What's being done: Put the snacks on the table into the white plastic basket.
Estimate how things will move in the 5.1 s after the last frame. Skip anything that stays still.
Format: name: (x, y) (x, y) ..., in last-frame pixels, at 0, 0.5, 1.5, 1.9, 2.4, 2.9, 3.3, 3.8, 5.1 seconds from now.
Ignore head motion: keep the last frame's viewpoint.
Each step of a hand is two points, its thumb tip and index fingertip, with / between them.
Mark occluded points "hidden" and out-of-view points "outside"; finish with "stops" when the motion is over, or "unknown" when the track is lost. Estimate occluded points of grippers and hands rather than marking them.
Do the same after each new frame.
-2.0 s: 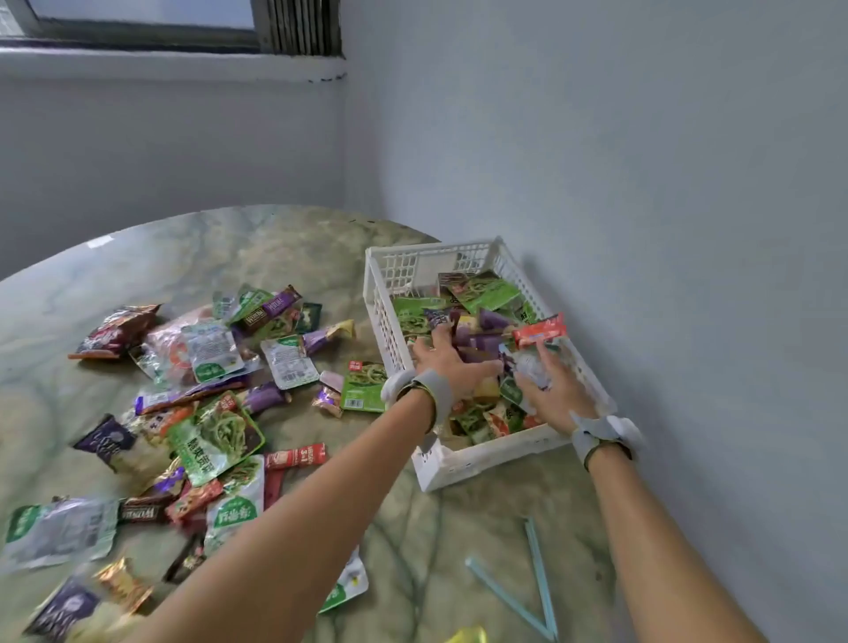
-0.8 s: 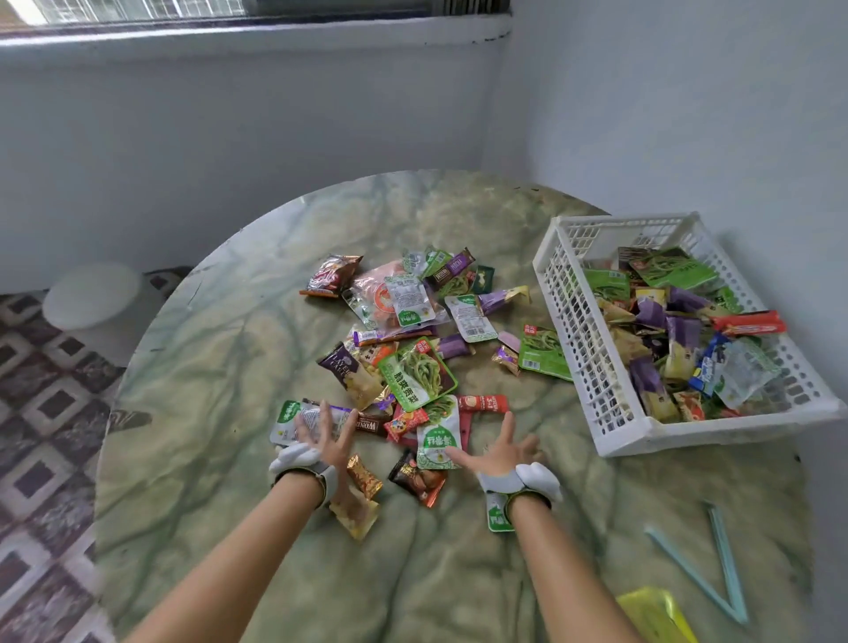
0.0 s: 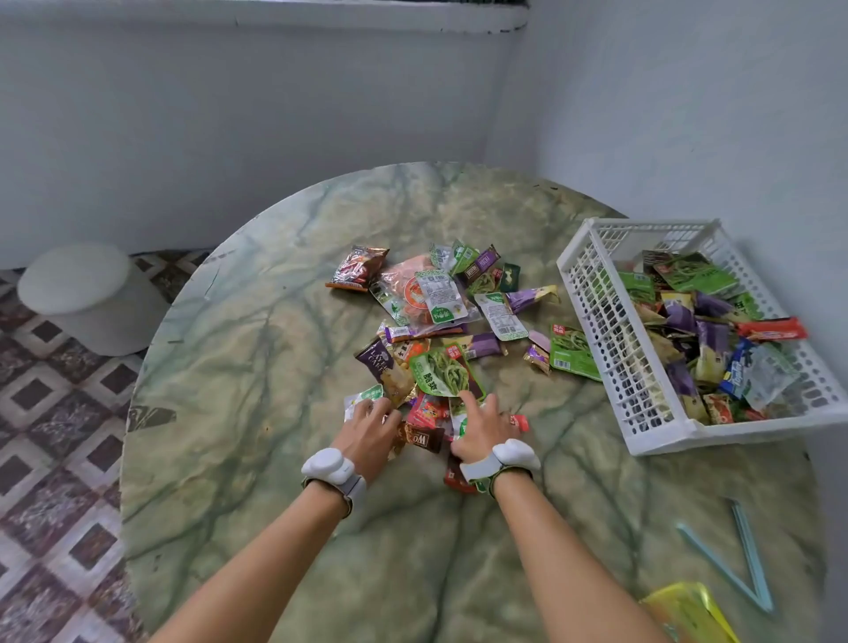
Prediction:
long purple stick pack with cake packets: (412, 338) (412, 338) (412, 338) (412, 338) (412, 338) (421, 346) (420, 348) (643, 278) (698, 338)
green packet with pink snack packets: (566, 353) (566, 353) (566, 353) (566, 353) (566, 353) (554, 349) (581, 348) (757, 343) (747, 383)
handful of brown, gold and silver snack packets: (388, 420) (460, 327) (648, 297) stops
handful of green and red snack packets: (457, 398) (527, 386) (695, 303) (687, 286) stops
left hand: (377, 453)/(389, 429) (472, 333)/(460, 320) (673, 291)/(645, 284) (659, 286)/(658, 279) (457, 352)/(443, 315) (416, 376)/(407, 334) (417, 357)/(408, 346) (659, 289)/(643, 278) (495, 470)/(447, 398)
right hand: (457, 443)/(463, 399) (531, 410)/(536, 389) (720, 335)/(716, 333) (762, 311)/(742, 314) (589, 328)/(586, 327) (546, 358)/(546, 350) (584, 384)/(572, 368) (801, 342)/(819, 330) (521, 375)/(528, 339)

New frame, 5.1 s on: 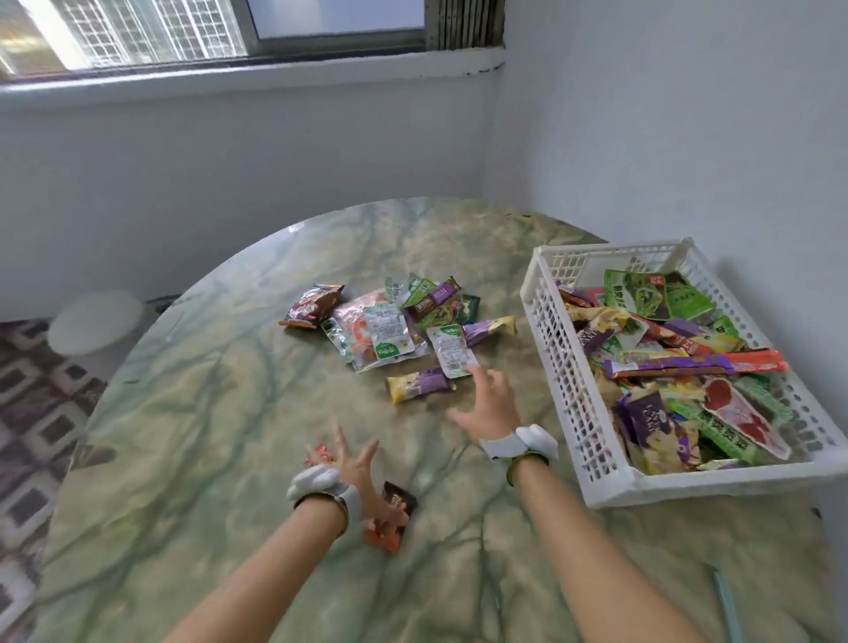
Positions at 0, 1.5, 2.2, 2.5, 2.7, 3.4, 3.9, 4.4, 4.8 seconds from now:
clear pink snack pouch with white-green packets: (375, 331) (375, 331) (375, 331) (374, 332) (369, 330) (362, 322) (577, 252) (621, 317) (607, 311)
bunch of purple snack bars: (435, 298) (435, 298) (435, 298) (435, 298) (432, 311) (472, 374) (694, 297) (679, 309) (674, 303)
left hand: (410, 519)/(376, 438) (597, 320)/(584, 314) (401, 322)/(330, 324) (377, 326)/(349, 340) (373, 330)/(355, 341) (364, 333)/(338, 326) (586, 259)/(554, 258) (607, 346)/(607, 319) (471, 331)/(461, 321)
right hand: (450, 412)/(463, 374) (748, 351)/(735, 361) (492, 346)/(481, 302) (463, 324)/(438, 282) (448, 332)/(432, 297) (488, 384)/(477, 365) (703, 303)/(704, 285) (710, 337)/(693, 324) (627, 294)/(612, 296)

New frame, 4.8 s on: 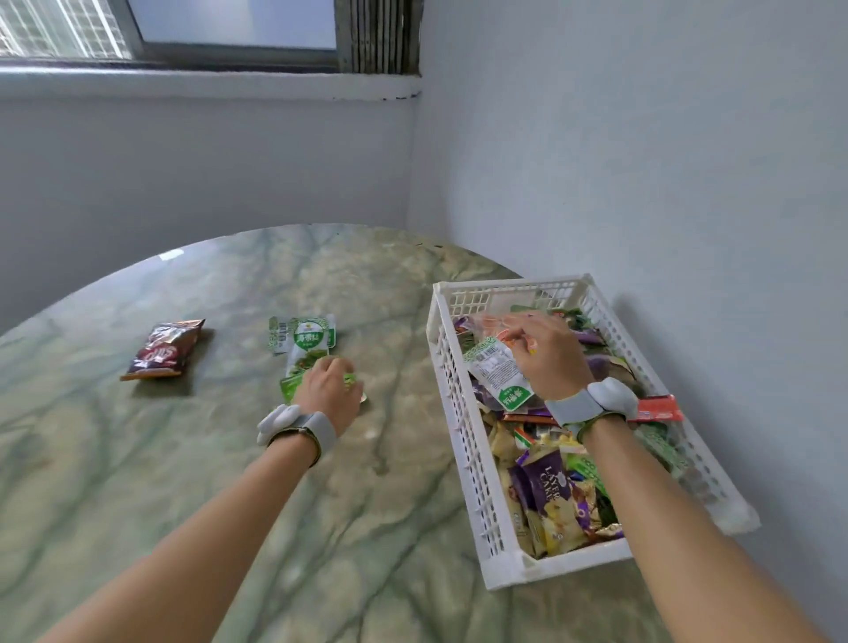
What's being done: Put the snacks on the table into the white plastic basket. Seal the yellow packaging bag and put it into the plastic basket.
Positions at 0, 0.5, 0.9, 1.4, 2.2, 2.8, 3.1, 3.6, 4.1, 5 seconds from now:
red-brown snack bag: (164, 349) (166, 338) (191, 332) (281, 327) (374, 339) (579, 429) (541, 413) (531, 433) stops
bunch of green vegetable snack packets: (307, 355) (306, 375) (297, 372) (320, 377) (482, 401) (637, 455) (623, 454) (646, 487) stops
left hand: (359, 381)/(350, 368) (190, 362)/(167, 354) (200, 343)/(181, 337) (290, 338)/(279, 335) (395, 354)/(374, 321) (595, 482)/(594, 410) (570, 503)/(551, 415) (523, 546)/(523, 483) outside unknown
right hand: (523, 340)/(508, 342) (304, 386)/(345, 366) (291, 378)/(319, 362) (319, 380)/(334, 371) (479, 390)/(496, 372) (645, 450)/(673, 430) (617, 461)/(637, 456) (639, 582)/(643, 535) outside unknown

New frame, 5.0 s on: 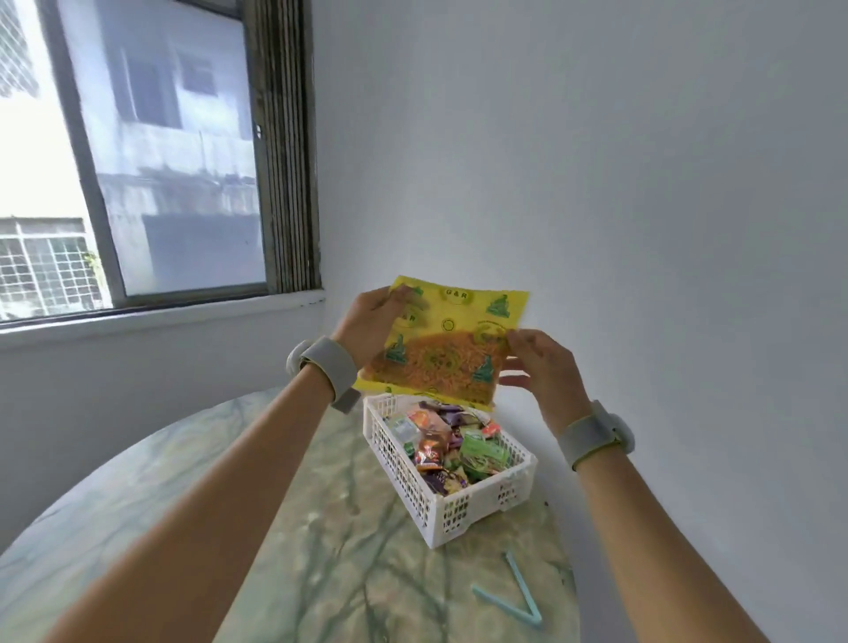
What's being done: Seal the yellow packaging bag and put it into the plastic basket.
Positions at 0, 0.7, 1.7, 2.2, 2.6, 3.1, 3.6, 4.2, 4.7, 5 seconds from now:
yellow packaging bag: (444, 342) (481, 294) (488, 292) (470, 323) (489, 322) (504, 323) (509, 320) (526, 319) (525, 310) (521, 314)
left hand: (408, 289)/(426, 313) (415, 278)/(433, 286) (420, 280)/(439, 289) (427, 272)/(446, 288) (446, 265)/(461, 279) (479, 281)/(475, 273) (475, 278)/(474, 272) (491, 276)/(490, 261) (492, 276)/(488, 260) (483, 279)/(459, 267)
right hand: (508, 338)/(506, 339) (540, 242)/(528, 253) (540, 231)/(527, 244) (537, 289)/(532, 268) (538, 291)/(548, 292) (542, 291)/(557, 273) (574, 297)/(557, 281) (578, 291)/(570, 280) (568, 283)/(576, 260) (565, 284)/(570, 273)

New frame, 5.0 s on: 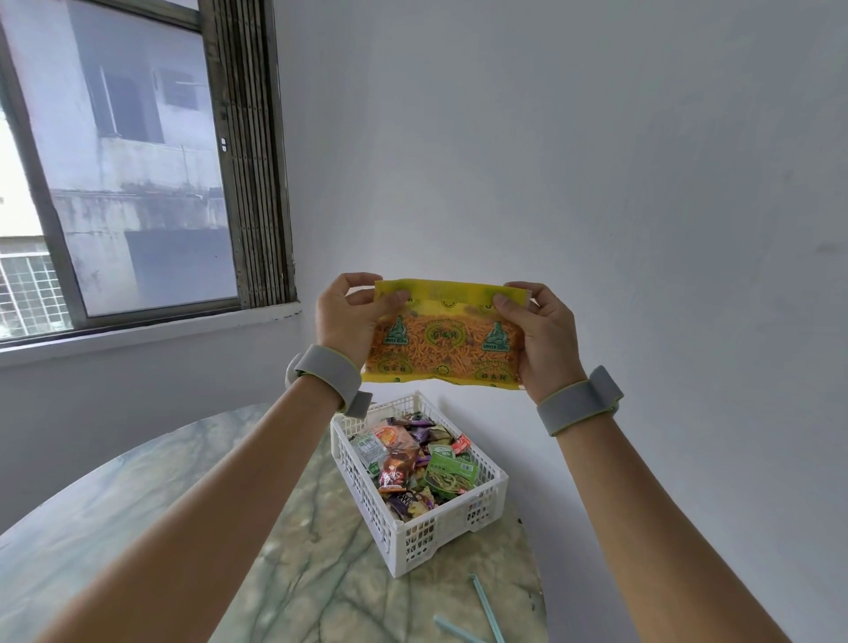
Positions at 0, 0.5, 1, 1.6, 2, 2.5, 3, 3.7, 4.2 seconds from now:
yellow packaging bag: (445, 334) (459, 338) (442, 418) (402, 490) (405, 443) (408, 407) (422, 388) (447, 377) (439, 380)
light blue sealing clip: (480, 615) (480, 615) (480, 615) (480, 616) (494, 405) (406, 377) (389, 361) (417, 343) (406, 342)
left hand: (408, 296)/(383, 284) (418, 306)/(411, 294) (434, 394)/(432, 391) (411, 453)/(406, 451) (407, 412)/(401, 409) (406, 367)/(395, 368) (384, 353)/(388, 351) (383, 375)/(388, 348) (359, 367)/(358, 361)
right hand: (494, 300)/(501, 287) (509, 305)/(519, 295) (501, 401)/(506, 393) outside/(491, 639) (498, 445)/(504, 443) (428, 379)/(431, 367) (402, 357)/(417, 349) (422, 343)/(429, 334) (400, 340)/(411, 333)

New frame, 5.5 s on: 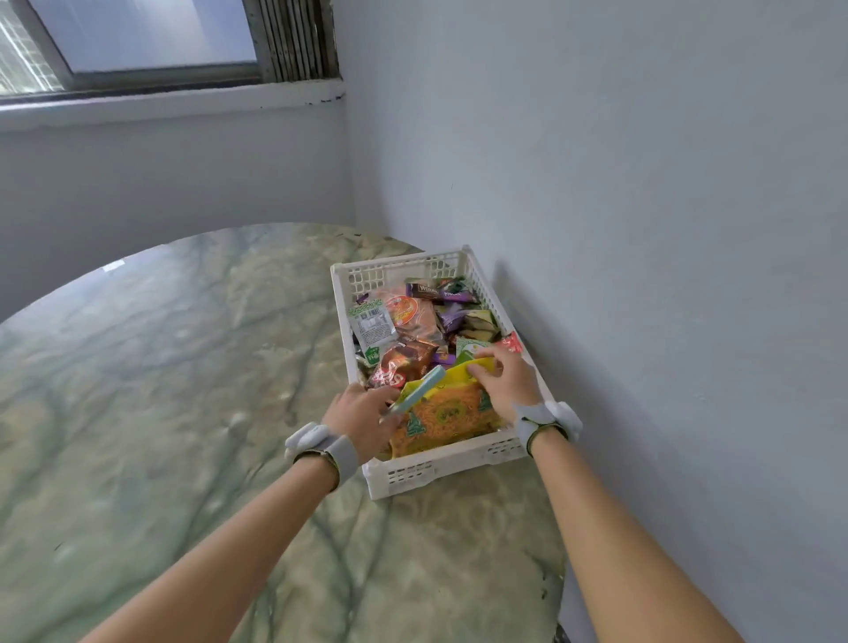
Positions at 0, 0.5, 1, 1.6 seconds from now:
white plastic basket: (437, 365) (437, 366) (380, 383) (241, 419)
light blue sealing clip: (417, 392) (398, 412) stops
left hand: (401, 410)/(401, 392) (340, 387)/(374, 368) (310, 455)/(309, 420) (182, 527)/(180, 494)
right hand: (471, 366)/(474, 357) (483, 428)/(500, 438) (421, 458)/(438, 474) (327, 430)/(327, 442)

